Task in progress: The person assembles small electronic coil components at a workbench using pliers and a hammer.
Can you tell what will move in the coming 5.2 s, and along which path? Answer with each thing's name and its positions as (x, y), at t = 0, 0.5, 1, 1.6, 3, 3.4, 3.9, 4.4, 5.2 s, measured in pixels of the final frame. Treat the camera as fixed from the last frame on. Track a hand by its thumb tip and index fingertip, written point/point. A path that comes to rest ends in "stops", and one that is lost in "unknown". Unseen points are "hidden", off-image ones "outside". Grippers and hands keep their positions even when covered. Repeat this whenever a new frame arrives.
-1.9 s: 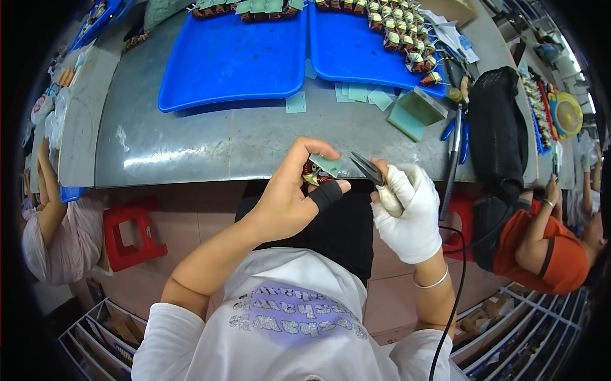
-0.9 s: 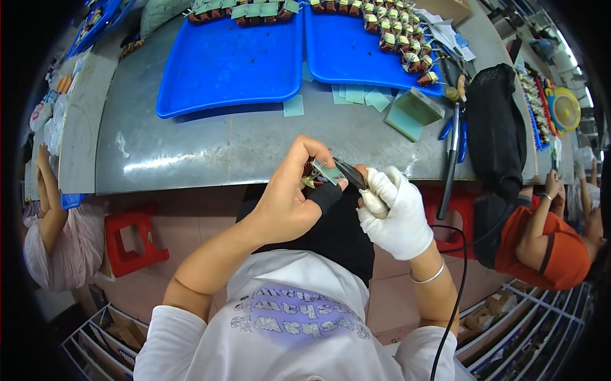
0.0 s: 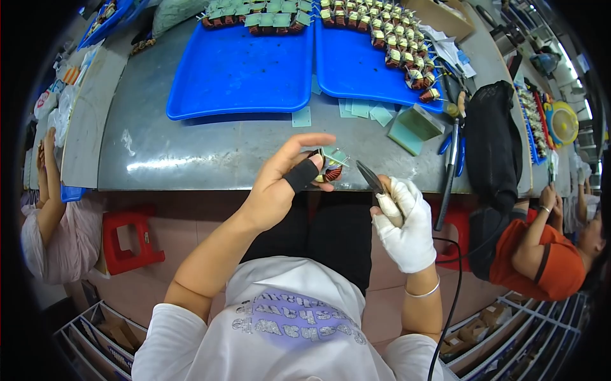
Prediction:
copper coil with green base plate: (330, 164) (330, 170) (334, 198) (330, 190) (327, 194) (331, 186) (336, 155) (337, 151) (331, 164)
needle-nose pliers with white-wrapped handles: (380, 190) (378, 198) (372, 218) (370, 206) (366, 204) (364, 199) (386, 184) (376, 179) (462, 189)
left hand: (325, 166)/(328, 135) (337, 180)/(347, 157) (341, 206)/(353, 191) (343, 196)/(350, 179) (341, 208)/(330, 187) (344, 201)/(332, 183) (348, 178)/(337, 133) (341, 169)/(326, 127) (338, 178)/(329, 145)
right hand: (380, 208)/(381, 179) (380, 213)/(374, 185) (373, 232)/(365, 208) (375, 222)/(370, 196) (374, 221)/(367, 189) (360, 217)/(357, 192) (366, 208)/(379, 175) (352, 200)/(361, 168) (441, 189)/(464, 190)

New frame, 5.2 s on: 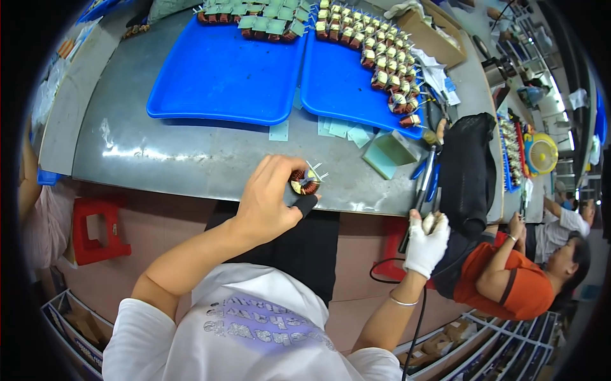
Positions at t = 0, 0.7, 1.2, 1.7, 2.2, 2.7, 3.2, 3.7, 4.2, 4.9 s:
copper coil with green base plate: (305, 181) (313, 173) (310, 177) (317, 175) (314, 175) (312, 172) (298, 156) (295, 147) (305, 152) (291, 141)
needle-nose pliers with white-wrapped handles: (432, 213) (392, 255) (366, 254) (390, 264) (364, 253) (370, 242) (354, 235) (380, 244) (352, 244) (441, 204)
hammer with yellow tip and black grip: (424, 189) (379, 217) (345, 215) (390, 216) (348, 219) (348, 205) (341, 195) (392, 197) (346, 196) (432, 187)
left hand: (310, 196)/(305, 162) (314, 188)/(306, 165) (312, 187)/(304, 166) (309, 189)/(304, 167) (307, 190)/(304, 167) (305, 188)/(302, 163) (294, 155)/(299, 130) (296, 144)/(295, 127) (302, 151)/(300, 127) (293, 157)/(295, 125)
right hand: (412, 212)/(435, 214) (385, 258)/(398, 245) (367, 253)/(374, 243) (372, 257)/(385, 245) (365, 253)/(373, 245) (366, 251)/(373, 236) (327, 247)/(341, 230) (344, 248)/(363, 229) (333, 254)/(344, 237) (420, 214)/(437, 195)

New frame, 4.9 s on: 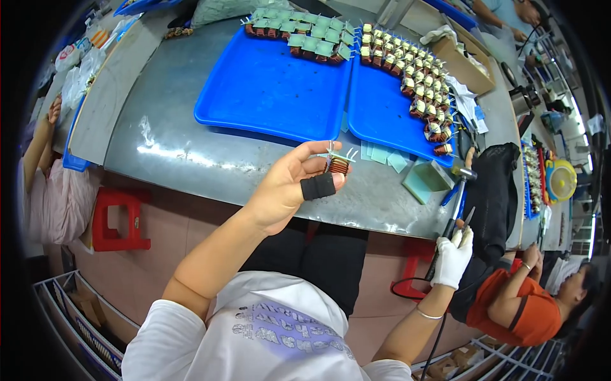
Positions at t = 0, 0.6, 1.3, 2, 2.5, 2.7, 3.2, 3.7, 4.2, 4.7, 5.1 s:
copper coil with green base plate: (337, 164) (341, 175) (346, 200) (342, 187) (347, 187) (346, 186) (346, 187) (358, 188) (340, 189) (334, 184) (344, 187)
needle-nose pliers with white-wrapped handles: (462, 229) (469, 238) (379, 207) (396, 203) (394, 204) (394, 204) (393, 206) (391, 208) (441, 226) (455, 251) (428, 274)
hammer with yellow tip and black grip: (455, 212) (454, 211) (454, 211) (454, 211) (454, 211) (454, 211) (454, 211) (454, 211) (456, 204) (463, 217) (431, 224)
left hand: (339, 179)/(340, 148) (324, 166)/(338, 154) (328, 191)/(342, 181) (339, 193)/(336, 160) (342, 193)/(338, 155) (344, 196)/(336, 154) (330, 175)/(342, 161) (338, 172)/(351, 166) (340, 205)/(337, 173) (340, 197)/(334, 169) (346, 198)/(337, 180)
right hand: (442, 238)/(459, 221) (442, 230)/(465, 218) (340, 217)/(362, 193) (362, 205)/(383, 186) (363, 205)/(382, 186) (363, 205)/(382, 187) (362, 208)/(375, 188) (358, 211)/(371, 191) (430, 226)/(446, 228) (444, 247)/(453, 243) (420, 265)/(433, 250)

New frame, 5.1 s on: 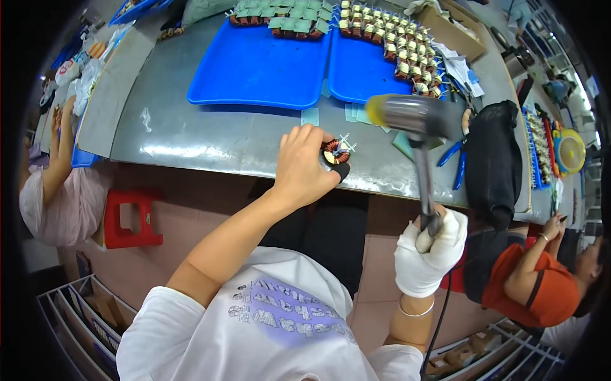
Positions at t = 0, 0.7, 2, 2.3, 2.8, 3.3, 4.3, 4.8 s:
copper coil with green base plate: (336, 151) (339, 153) (345, 140) (331, 131) (330, 128) (329, 132) (322, 167) (321, 169)
needle-nose pliers with white-wrapped handles: (429, 233) (419, 223) (419, 229) (460, 218) (462, 192) (443, 201) (359, 182) (360, 186)
hammer with yellow tip and black grip: (423, 173) (407, 173) (419, 181) (464, 180) (457, 168) (451, 174) stops
left hand: (340, 163)/(328, 144) (332, 166)/(328, 142) (342, 141)/(340, 121) (345, 152)/(337, 115) (337, 147)/(330, 106) (337, 151)/(336, 114) (321, 177)/(328, 163) (325, 182)/(322, 170)
right hand: (420, 226)/(430, 204) (408, 224)/(417, 208) (399, 233)/(419, 213) (439, 222)/(460, 209) (447, 199)/(461, 193) (413, 213)/(446, 184) (363, 199)/(358, 156) (362, 201)/(352, 167)

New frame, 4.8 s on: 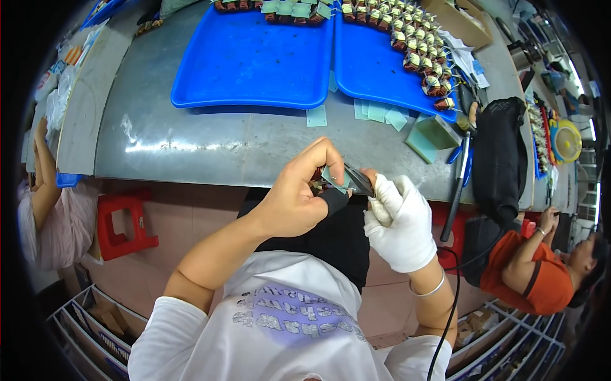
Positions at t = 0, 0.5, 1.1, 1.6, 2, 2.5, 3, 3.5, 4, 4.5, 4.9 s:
copper coil with green base plate: (331, 179) (339, 171) (341, 141) (345, 136) (344, 132) (345, 131) (338, 149) (331, 152) (334, 153) (330, 157) (334, 136)
needle-nose pliers with white-wrapped handles: (371, 193) (376, 190) (398, 163) (400, 165) (401, 166) (402, 168) (465, 187) (476, 220) (413, 225) (390, 223) (473, 216)
hammer with yellow tip and black grip: (460, 176) (460, 176) (460, 176) (460, 176) (460, 176) (460, 176) (462, 167) (481, 175) (396, 198) (363, 188) (483, 175)
left hand: (336, 192)/(333, 181) (349, 189)/(345, 167) (349, 164)/(334, 112) (349, 153)/(336, 111) (319, 111)/(349, 124) (332, 121)/(344, 116) (350, 166)/(331, 125) (332, 154)/(323, 136) (331, 168)/(326, 141) (325, 172)/(325, 145) (346, 156)/(317, 105)
right hand: (373, 208)/(364, 174) (369, 206)/(369, 176) (380, 175)/(396, 152) unknown

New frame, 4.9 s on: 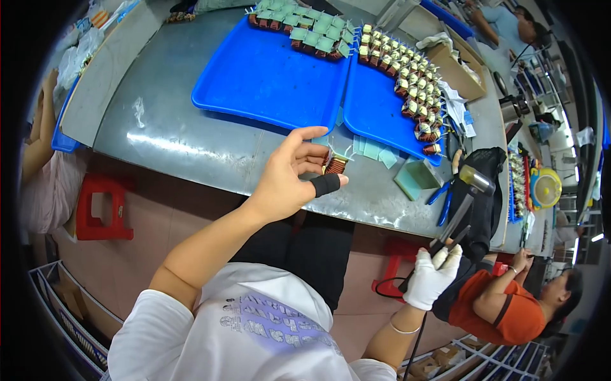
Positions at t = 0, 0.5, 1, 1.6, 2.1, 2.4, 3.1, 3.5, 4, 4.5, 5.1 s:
copper coil with green base plate: (335, 164) (345, 147) (338, 145) (331, 153) (329, 158) (331, 160) (336, 180) (328, 173) (262, 47) (281, 32) hidden
needle-nose pliers with white-wrapped handles: (447, 250) (444, 229) (453, 217) (373, 190) (371, 189) (365, 184) (363, 197) (369, 199) stops
hammer with yellow tip and black grip: (459, 213) (443, 211) (445, 202) (441, 214) stops
left hand: (343, 182)/(325, 134) (352, 169)/(332, 115) (348, 166)/(336, 119) (352, 175)/(339, 131) (347, 180)/(336, 142) (346, 180)/(341, 148) (341, 194)/(341, 181) (336, 183)/(339, 163) (256, 58)/(261, 36) (285, 50)/(294, 17) (432, 167)/(442, 139)
right hand: (417, 252)/(444, 238) (426, 237)/(442, 226) (437, 222)/(455, 213) (360, 204)/(371, 175) (356, 199)/(366, 171) (352, 195)/(362, 166) (350, 208)/(356, 184) (358, 207)/(370, 184) (369, 202)/(384, 183) (367, 203)/(381, 184) (367, 207)/(382, 189)

